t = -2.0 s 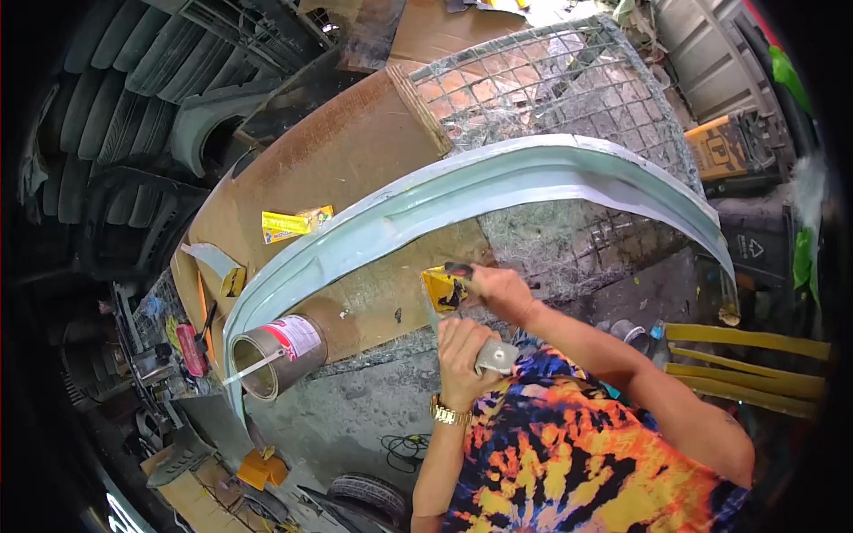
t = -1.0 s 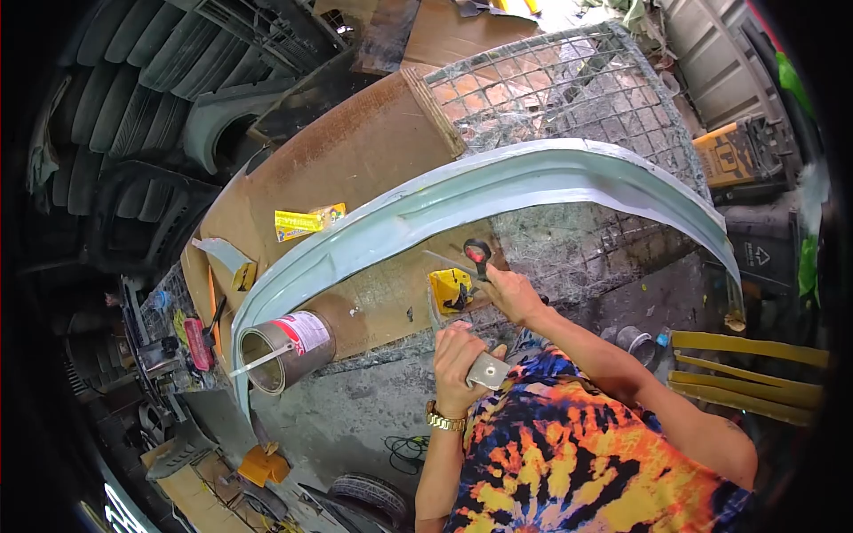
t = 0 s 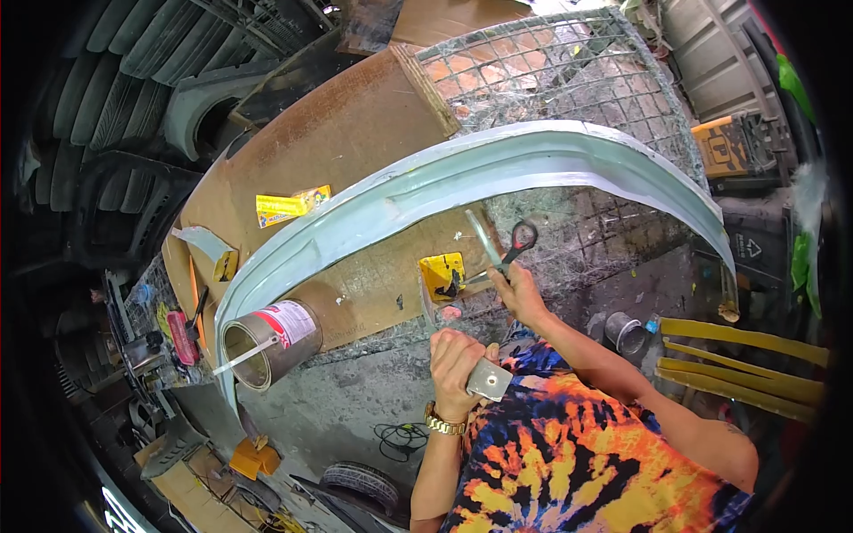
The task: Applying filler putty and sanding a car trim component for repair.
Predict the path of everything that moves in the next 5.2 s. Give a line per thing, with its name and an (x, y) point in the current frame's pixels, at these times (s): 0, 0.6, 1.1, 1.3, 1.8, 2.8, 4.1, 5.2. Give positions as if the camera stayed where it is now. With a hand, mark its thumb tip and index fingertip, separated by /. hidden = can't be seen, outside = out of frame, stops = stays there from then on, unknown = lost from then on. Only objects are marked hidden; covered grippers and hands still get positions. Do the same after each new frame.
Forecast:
curved gray trim bracket with yellow end: (432, 326) (429, 319) (401, 313) (401, 310) (394, 314) (391, 317) (352, 307) (405, 379)
left hand: (497, 346)/(484, 349) (493, 338)/(480, 340) (405, 331)/(401, 336) (409, 326)/(404, 331) (390, 323)/(387, 331) (374, 268)/(380, 278) (312, 241)/(321, 259) (337, 393)/(354, 391)
right hand: (490, 272)/(500, 277) (487, 278)/(489, 281) (494, 280)/(493, 285) (484, 279)/(488, 280) (490, 281)/(494, 298) (484, 286)/(491, 294) (481, 288)/(486, 291) (477, 288)/(471, 288)

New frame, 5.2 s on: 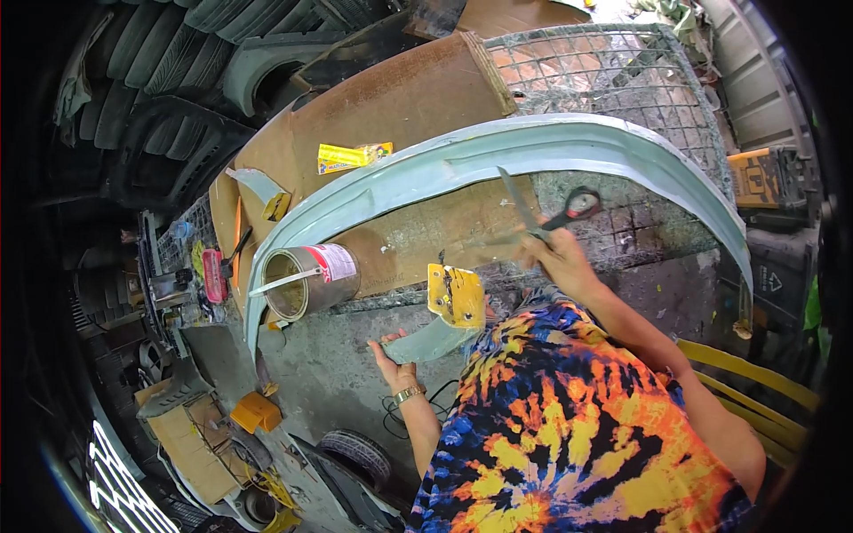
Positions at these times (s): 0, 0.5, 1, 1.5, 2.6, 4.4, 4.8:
curved gray trim bracket with yellow end: (433, 338) (460, 349) (473, 327) (478, 300) (493, 282) (485, 275) (488, 275)
scissors with black and red handles: (536, 231) (492, 273) (501, 284) (514, 276) (480, 278) (482, 256) (483, 251)
left hand: (365, 342)/(382, 342) (394, 345)/(407, 340) (442, 346)/(447, 339) (503, 308)/(459, 299) (504, 281)/(484, 281) (499, 274)/(485, 280) (492, 272)/(480, 279)
right hand: (522, 241)/(517, 242) (480, 294)/(473, 283) (488, 299)/(485, 292) (501, 284)/(503, 285) (482, 289)/(502, 280) (486, 266)/(498, 255) (481, 255)/(490, 246)

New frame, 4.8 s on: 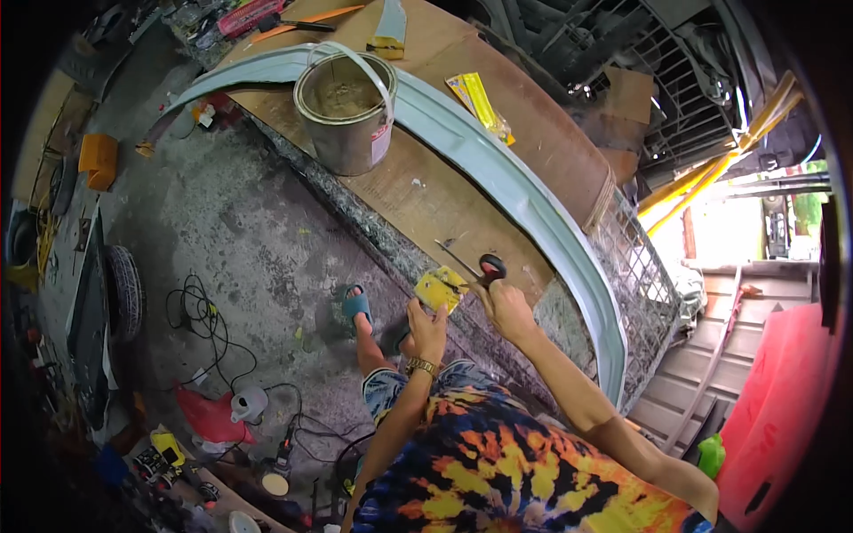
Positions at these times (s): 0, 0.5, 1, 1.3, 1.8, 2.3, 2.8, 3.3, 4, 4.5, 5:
curved gray trim bracket with yellow end: (435, 293) (433, 296) (432, 295) (437, 293) (438, 293) (391, 339) (366, 309) (366, 301) (365, 307) stops
scissors with black and red handles: (481, 277) (466, 293) (464, 314) (504, 286) (500, 288) (528, 314) (533, 385) (552, 378) (537, 381) (590, 428) (512, 372)
left hand: (443, 295)/(422, 288) (445, 311)/(424, 306) (443, 306)/(426, 303) (444, 305)/(426, 302) (403, 278)/(430, 282) (372, 321)/(385, 326) (343, 319)/(376, 304) (345, 319)/(373, 299) (347, 320)/(369, 294) (342, 321)/(369, 295) (344, 309)/(377, 286)
right hand: (479, 278)/(488, 279) (469, 309)/(481, 313) (477, 320)/(465, 304) (494, 284)/(494, 294) (487, 293)/(494, 308) (511, 312)/(512, 329) (494, 376)/(494, 367) (504, 380)/(507, 367) (497, 383)/(496, 365) (541, 405)/(542, 397) (478, 372)/(476, 346)

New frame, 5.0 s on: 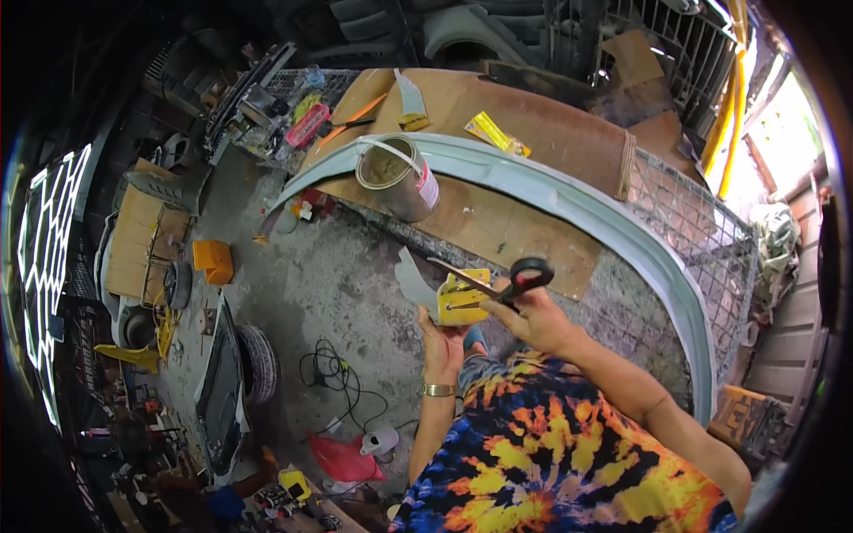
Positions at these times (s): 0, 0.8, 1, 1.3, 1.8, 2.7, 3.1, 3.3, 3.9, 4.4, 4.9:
curved gray trim bracket with yellow end: (429, 298) (403, 293) (404, 288) (401, 292) (408, 290) (336, 307) (397, 267) (418, 239) (470, 205) (481, 214) (427, 198)
scissors with black and red handles: (501, 294) (520, 270) (495, 293) (523, 289) (489, 299) (563, 271) (585, 280) (572, 277) (564, 242) stops
left hand: (415, 299)/(442, 284) (391, 307)/(412, 289) (391, 307)/(412, 287) (388, 314)/(409, 292) (397, 305)/(418, 290) (444, 322)/(358, 276) (474, 308)/(418, 248) (481, 293)/(439, 227) (460, 257)/(452, 185) (459, 249)/(465, 187) (433, 244)/(433, 158)
right hand: (487, 306)/(490, 292) (497, 280)/(504, 289) (474, 309)/(482, 305) (493, 298)/(492, 293) (472, 314)/(466, 301) (543, 278)/(543, 280) (580, 284)/(578, 261) (580, 286)/(574, 266) (476, 250)/(477, 241) (524, 243)/(531, 237) (496, 260)/(501, 252)

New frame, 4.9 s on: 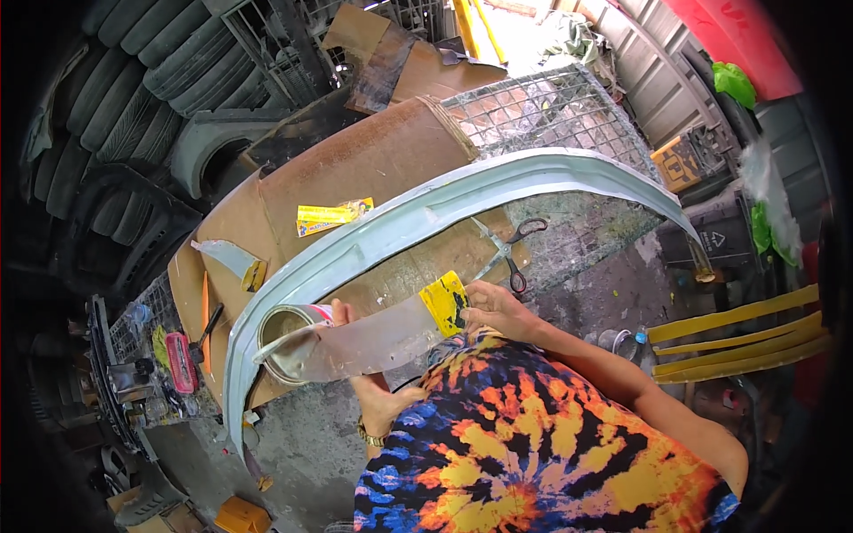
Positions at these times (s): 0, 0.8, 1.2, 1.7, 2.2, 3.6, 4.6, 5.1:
curved gray trim bracket with yellow end: (371, 341) (420, 302) (429, 303) (479, 316) (490, 341) (462, 292) (456, 301) (473, 299)
scissors with black and red handles: (504, 249) (504, 249) (560, 232) (567, 237) (550, 272) (527, 231) (502, 222) (500, 237)
left hand: (437, 378)/(342, 310) (407, 292)/(400, 287) (418, 298)/(411, 296) (475, 302)/(465, 294) (455, 334)/(447, 335) (456, 298)/(448, 299) (463, 317)/(449, 311) (500, 302)/(479, 300)
right hand: (464, 316)/(458, 305) (521, 255)/(507, 245) (543, 247)/(545, 245) (535, 254)/(545, 262) (548, 248)/(511, 254) (515, 261)/(513, 260) (503, 253)/(509, 250) (496, 269)/(506, 264)

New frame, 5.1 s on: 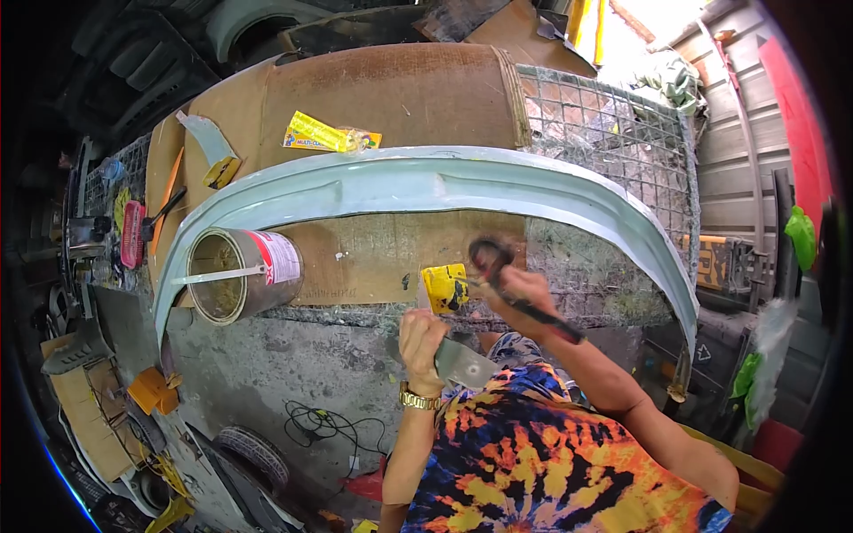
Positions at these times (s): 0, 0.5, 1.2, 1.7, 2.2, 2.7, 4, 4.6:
curved gray trim bracket with yellow end: (437, 320) (425, 311) (449, 353) (361, 375) (377, 424) (360, 417) (382, 345) (404, 331)
scissors with black and red handles: (507, 286) (507, 242) (490, 255) (482, 315) (403, 306) (417, 353) (507, 214) (496, 207)
left hand: (466, 340)/(444, 323) (434, 328)/(412, 317) (446, 340)/(446, 329) (416, 384)/(408, 374) (386, 413)/(369, 411) (402, 411)/(394, 408) (374, 351)/(347, 326) (400, 337)/(368, 319)
right hand: (482, 292)/(496, 292) (523, 272)/(527, 269) (477, 282)/(485, 255) (464, 335)/(460, 299) (413, 315)/(404, 299) (427, 328)/(405, 338) (495, 230)/(506, 223) (488, 218)/(495, 202)

